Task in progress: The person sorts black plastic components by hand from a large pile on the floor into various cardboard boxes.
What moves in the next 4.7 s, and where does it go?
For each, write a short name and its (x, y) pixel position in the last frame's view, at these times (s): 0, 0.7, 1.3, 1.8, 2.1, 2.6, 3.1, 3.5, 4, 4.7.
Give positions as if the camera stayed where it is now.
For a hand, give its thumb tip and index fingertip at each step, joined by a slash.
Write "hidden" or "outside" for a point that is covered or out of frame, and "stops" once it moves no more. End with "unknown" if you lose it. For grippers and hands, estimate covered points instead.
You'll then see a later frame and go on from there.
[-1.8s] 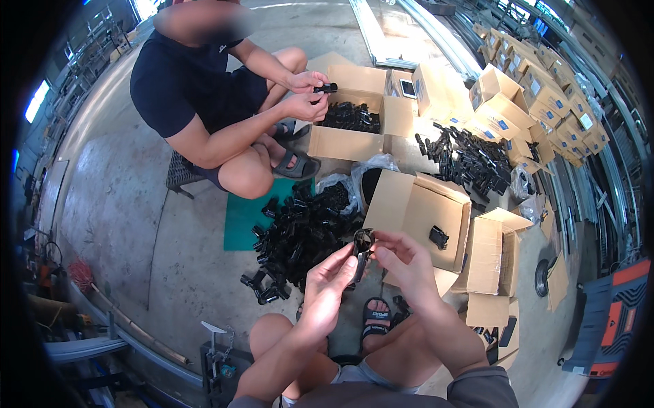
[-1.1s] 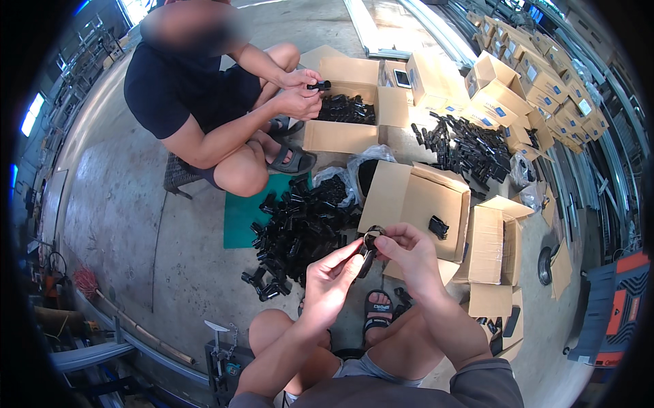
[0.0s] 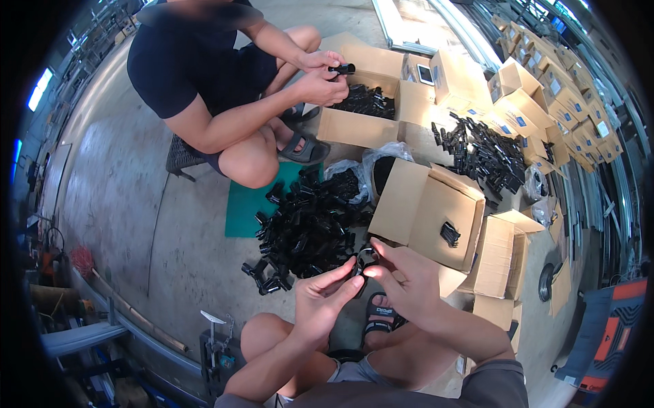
black metal pipe clamp joint: (365, 264) (318, 244) (317, 233) (355, 247) (362, 250) (367, 250) stops
left hand: (358, 281)/(355, 260) (306, 255)/(309, 243) (305, 245)/(310, 232) (345, 266)/(341, 241) (355, 272)/(346, 244) (357, 273)/(350, 245) (360, 275)/(352, 245) (357, 274)/(350, 244) (361, 275)/(351, 245) (351, 265)/(356, 243)
right hand: (375, 270)/(376, 242) (347, 199)/(346, 199) (364, 178)/(360, 175) (381, 264)/(377, 248) (382, 266)/(383, 252) (383, 268)/(384, 255) (383, 269)/(384, 256) (384, 269)/(382, 258) (386, 265)/(386, 261) (382, 261)/(381, 262)

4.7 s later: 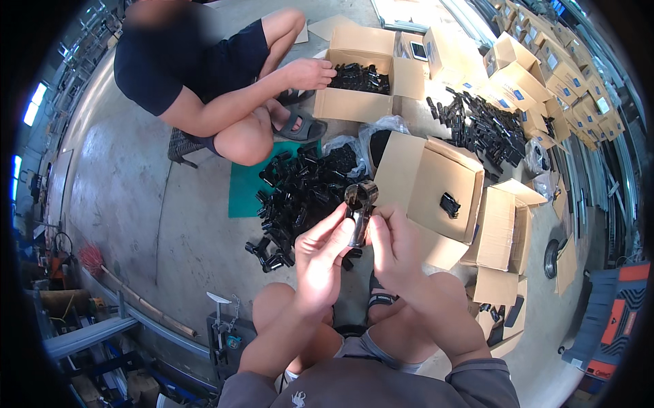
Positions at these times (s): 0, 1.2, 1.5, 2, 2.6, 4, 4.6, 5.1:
black metal pipe clamp joint: (360, 209) (353, 207) (360, 208) (358, 209) (360, 209) (351, 209) (384, 217) (434, 268)
left hand: (342, 224)/(346, 203) (336, 221)/(340, 200) (348, 230)/(345, 203) (349, 231)/(342, 202) (353, 234)/(345, 203) (329, 216)/(353, 209) (372, 244)/(369, 215) (386, 266)/(383, 225)
right hand: (373, 220)/(373, 221) (374, 224)/(376, 212) (373, 225)/(377, 213) (373, 226)/(375, 214) (375, 226)/(379, 222) (378, 226)/(380, 217) (381, 210)/(381, 204) (428, 267)/(435, 268)

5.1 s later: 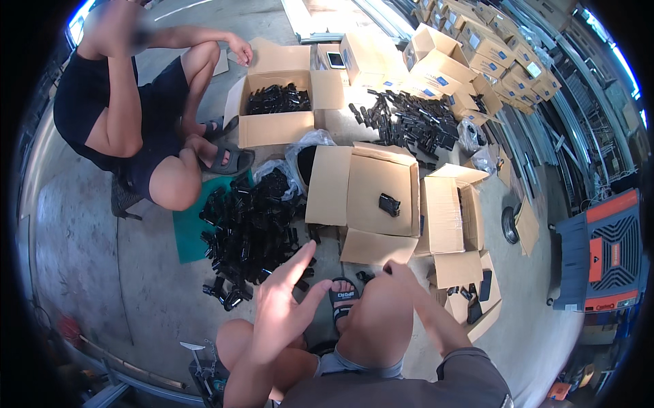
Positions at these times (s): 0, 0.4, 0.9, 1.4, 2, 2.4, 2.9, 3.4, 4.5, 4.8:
black metal clamp halves: (389, 204) (389, 204) (388, 204) (387, 203) (377, 207) (328, 272) (265, 297) (304, 273) (309, 291) (303, 300)
left hand: (326, 282)/(311, 245) (326, 278)/(316, 246) (325, 276)/(318, 251) (323, 278)/(318, 250) (325, 275)/(318, 248) (328, 270)/(322, 246) (306, 264)/(300, 251) (319, 268)/(299, 228) (331, 280)/(312, 235) (330, 282)/(309, 236)
right hand: (381, 269)/(388, 267) (393, 222)/(397, 217) (389, 220)/(395, 210) (391, 218)/(396, 208) (385, 216)/(384, 210) (345, 245)/(329, 236) (310, 254)/(311, 214) (320, 239)/(318, 216) (327, 244)/(323, 234) (322, 250)/(321, 237)

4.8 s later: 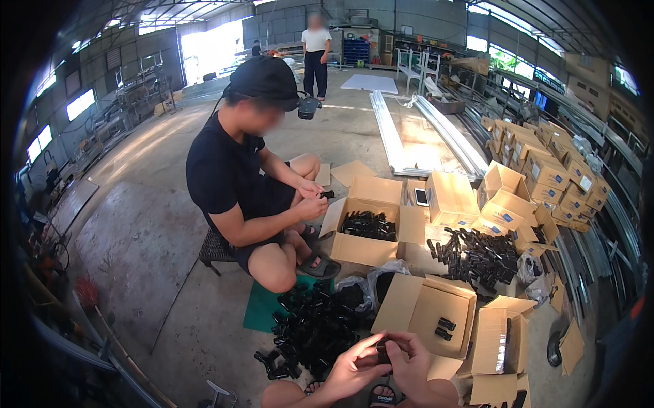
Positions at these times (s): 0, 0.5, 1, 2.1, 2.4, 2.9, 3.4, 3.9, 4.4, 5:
black metal clamp halves: (384, 353) (384, 350) (382, 350) (394, 350) (389, 356) (386, 361) (387, 361) (375, 354) (358, 337) (341, 319)
left hand: (388, 368)/(383, 333) (390, 370)/(382, 334) (387, 368)/(382, 334) (391, 368)/(389, 338) (387, 375)/(388, 341) (386, 378)/(386, 348) (388, 379)/(388, 345) (377, 357)/(372, 337) (363, 341)/(354, 325) (341, 328)/(330, 301)
right hand: (391, 344)/(392, 336) (389, 345)/(394, 337) (388, 345)/(389, 332) (399, 350)/(404, 341) (394, 362)/(400, 349) (391, 367)/(398, 354) (390, 364)/(398, 349) (394, 290)/(393, 290) (382, 297)/(382, 295) (369, 307)/(365, 299)

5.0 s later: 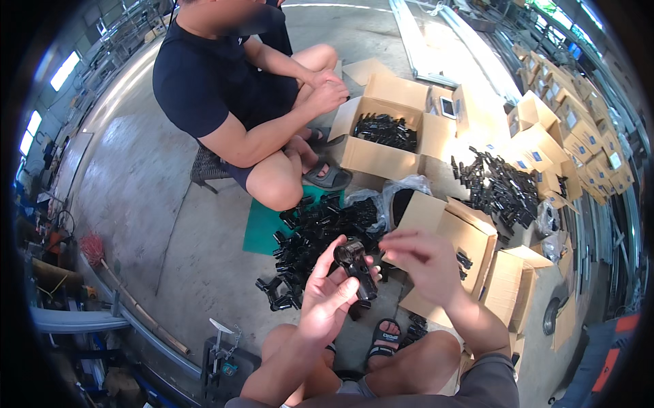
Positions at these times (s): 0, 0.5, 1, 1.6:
black metal clamp halves: (356, 267) (373, 296) (392, 289) (396, 275)
small black bolt: (380, 253) (389, 300) hidden hidden
left hand: (355, 281)/(342, 238) (378, 315)/(364, 262) (393, 310)/(387, 269) (393, 301)/(380, 257)
right hand: (393, 250)/(388, 239) (405, 300)/(400, 294) (408, 292)/(408, 281) (397, 288)/(395, 276)

